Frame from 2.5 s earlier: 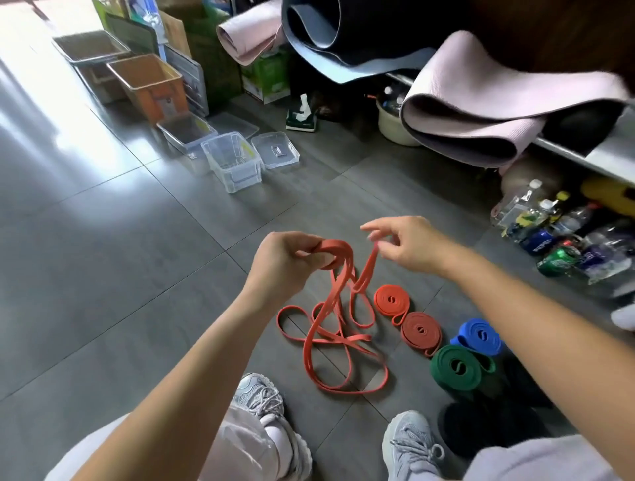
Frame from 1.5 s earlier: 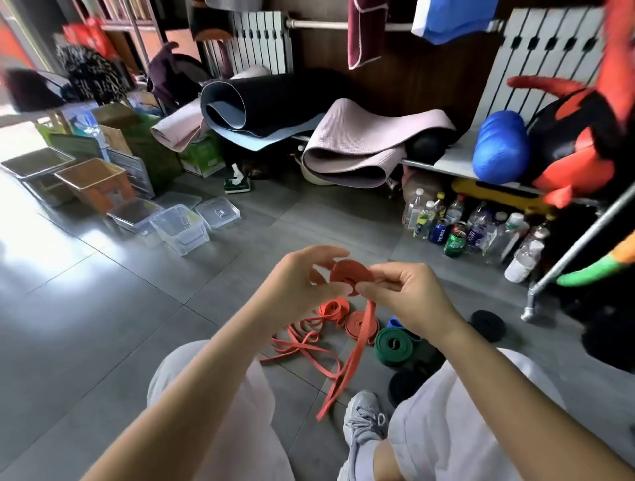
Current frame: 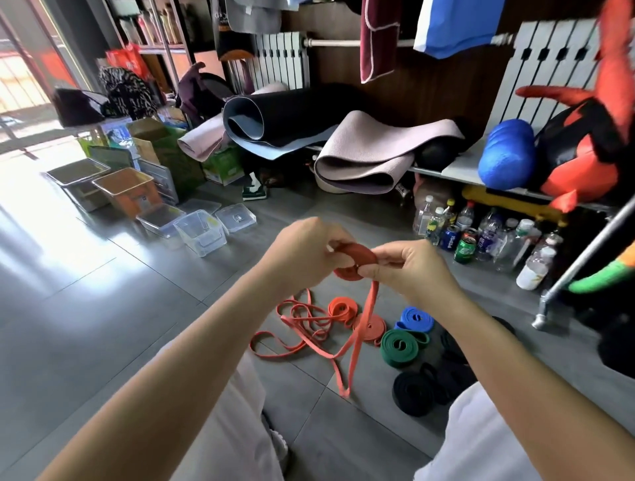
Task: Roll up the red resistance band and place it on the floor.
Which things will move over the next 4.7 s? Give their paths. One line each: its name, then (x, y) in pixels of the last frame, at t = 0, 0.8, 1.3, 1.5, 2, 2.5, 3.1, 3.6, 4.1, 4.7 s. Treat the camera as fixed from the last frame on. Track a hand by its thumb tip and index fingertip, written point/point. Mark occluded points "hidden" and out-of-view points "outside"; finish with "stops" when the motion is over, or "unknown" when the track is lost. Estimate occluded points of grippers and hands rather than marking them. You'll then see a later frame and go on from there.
red resistance band: (354, 262) (357, 257) (314, 195) (307, 199) (351, 302) (361, 318) (367, 319) (366, 298) (367, 306) (367, 299)
left hand: (348, 257)/(358, 245) (349, 258)/(356, 243) (307, 201)/(306, 177) (303, 206)/(306, 185) (342, 305)/(347, 296) (350, 308)/(360, 302) (355, 317)/(361, 308) (352, 299)/(357, 292) (347, 296)/(350, 291) (354, 298)/(358, 286)
right hand: (356, 270)/(356, 255) (360, 267)/(358, 252) (383, 271)/(374, 278) (366, 293)/(365, 294) (364, 316)/(362, 300) (366, 326)/(365, 310) (372, 323)/(373, 307) (383, 318)/(378, 298) (379, 311)/(379, 298) (382, 317)/(383, 298)

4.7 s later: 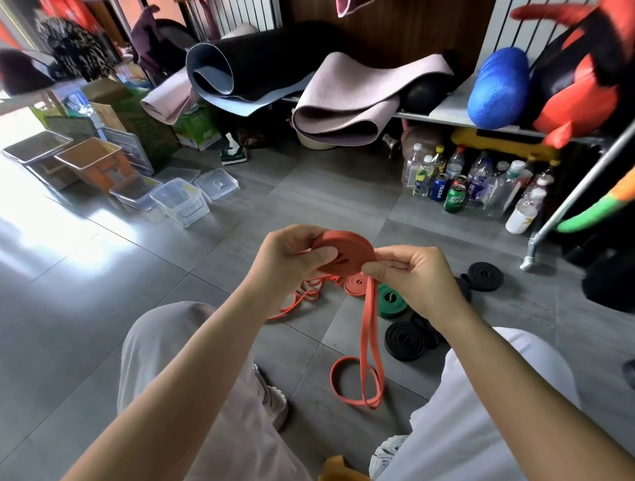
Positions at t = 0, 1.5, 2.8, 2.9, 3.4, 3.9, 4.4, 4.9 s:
red resistance band: (343, 254) (351, 249) (354, 252) (356, 243) (363, 249) (350, 222) (360, 264) (360, 237)
left hand: (330, 254)/(334, 241) (341, 254)/(338, 221) (337, 243)/(361, 214) (336, 237)/(351, 201) (346, 247)/(374, 206) (342, 226)/(339, 183) (350, 251)/(381, 221) (343, 238)/(346, 207)
right hand: (360, 271)/(360, 251) (367, 266)/(363, 249) (368, 268)/(367, 246) (372, 266)/(372, 244) (366, 252)/(364, 234) (373, 249)/(374, 223) (367, 259)/(364, 241) (380, 250)/(381, 229)

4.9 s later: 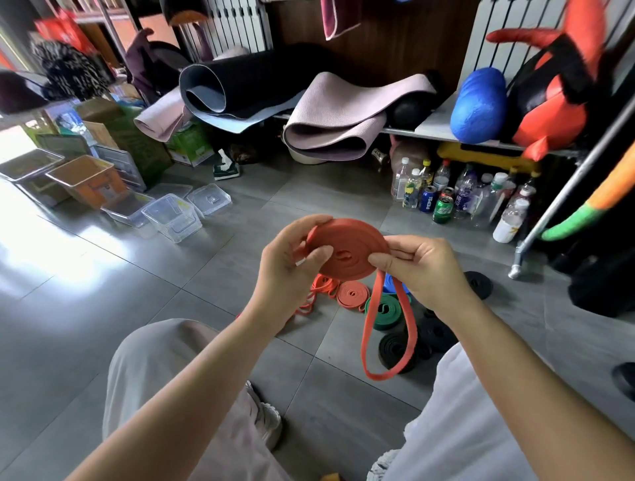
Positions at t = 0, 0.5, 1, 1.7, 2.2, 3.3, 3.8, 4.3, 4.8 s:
red resistance band: (346, 249) (347, 258) (262, 199) (281, 222) (338, 273) (335, 286) (337, 272) stops
left hand: (331, 251)/(332, 220) (329, 244)/(359, 218) (248, 195)/(258, 155) (269, 214)/(281, 181) (324, 263)/(349, 241) (328, 262)/(330, 259) (321, 258)/(330, 251) (324, 266)/(324, 241) (319, 255)/(335, 235)
right hand: (367, 262)/(366, 241) (363, 284)/(360, 268) (397, 328)/(401, 328) (420, 299)/(409, 319) (351, 274)/(351, 256) (347, 283)/(343, 273) (361, 293)/(357, 275) (364, 275)/(360, 254) (361, 280)/(358, 261)

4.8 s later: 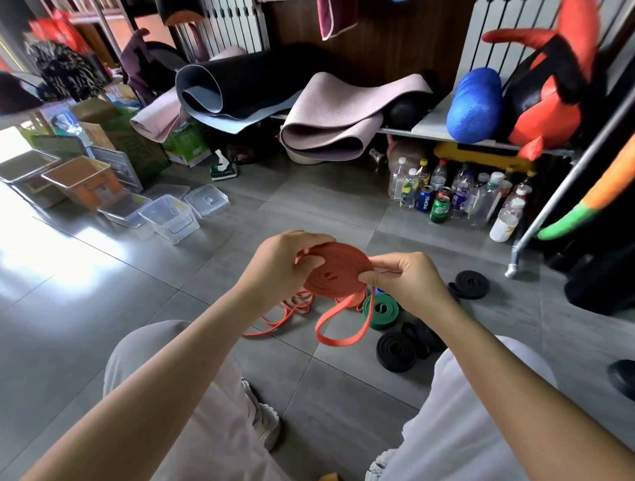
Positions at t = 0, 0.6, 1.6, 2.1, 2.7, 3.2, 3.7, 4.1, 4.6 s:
red resistance band: (335, 270) (335, 283) (332, 269) (319, 251) (317, 233) (327, 212) (321, 281) (326, 324) (328, 328)
left hand: (316, 256)/(332, 236) (322, 267)/(351, 241) (318, 267)/(322, 221) (304, 251)/(307, 209) (301, 233)/(300, 193) (312, 211)/(309, 180) (312, 279)/(306, 265) (318, 322)/(310, 314) (319, 334)/(313, 327)
right hand: (358, 280)/(355, 262) (345, 275)/(340, 264) (356, 273)/(351, 257) (357, 259)/(362, 252) (358, 232)/(356, 225) (360, 211)/(356, 205) (340, 279)/(337, 285) (339, 320)/(342, 320) (341, 321)/(342, 318)

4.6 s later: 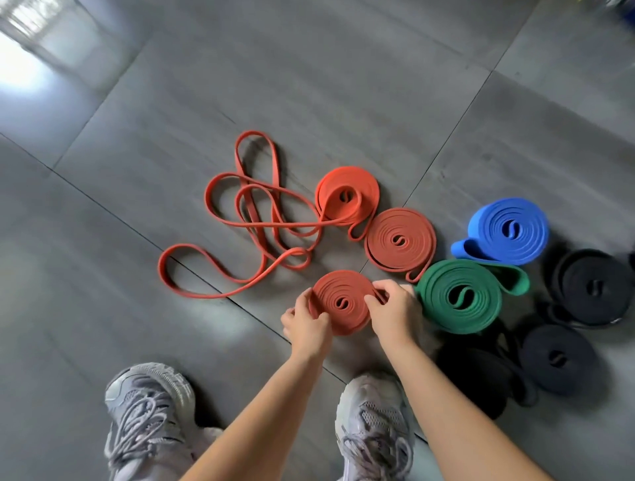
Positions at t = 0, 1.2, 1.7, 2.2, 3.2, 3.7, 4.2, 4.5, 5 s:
red resistance band: (342, 303) (354, 291) (357, 303) stops
red resistance band: (258, 218) (253, 221) (202, 272) hidden hidden hidden hidden hidden hidden
left hand: (323, 317)/(313, 289) (273, 278)/(273, 265) (206, 290)/(215, 284) unknown
right hand: (369, 296)/(372, 284) (348, 298)/(358, 274) (294, 311)/(306, 240) unknown

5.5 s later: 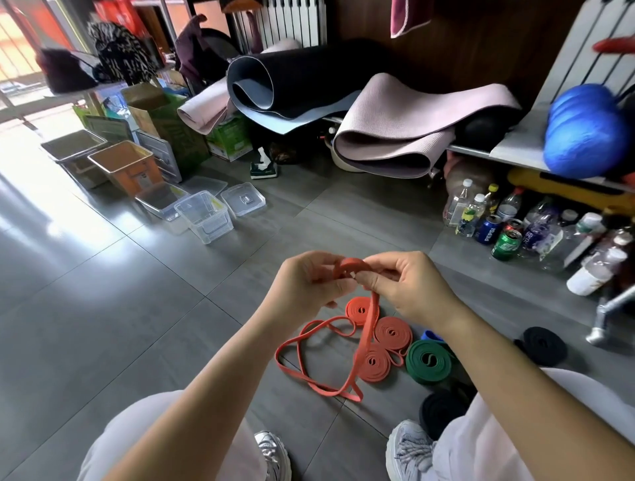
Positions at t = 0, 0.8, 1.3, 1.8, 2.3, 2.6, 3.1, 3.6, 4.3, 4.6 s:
red resistance band: (352, 269) (345, 250) (340, 256) (355, 276) (346, 258) (347, 253) (341, 241) (344, 277) (345, 254) (344, 260)
left hand: (353, 283)/(353, 266) (338, 258)/(346, 249) (329, 258)/(333, 243) (347, 282)/(349, 264) (334, 259)/(339, 247) (337, 255)/(344, 247) (331, 248)/(336, 237) (340, 277)/(350, 255) (328, 257)/(326, 226) (328, 260)/(347, 225)
right hand: (349, 273)/(346, 268) (348, 260)/(346, 250) (343, 273)/(344, 262) (354, 283)/(350, 272) (353, 272)/(353, 257) (355, 268)/(356, 252) (351, 264)/(352, 247) (350, 283)/(341, 272) (352, 268)/(352, 247) (353, 268)/(352, 248)

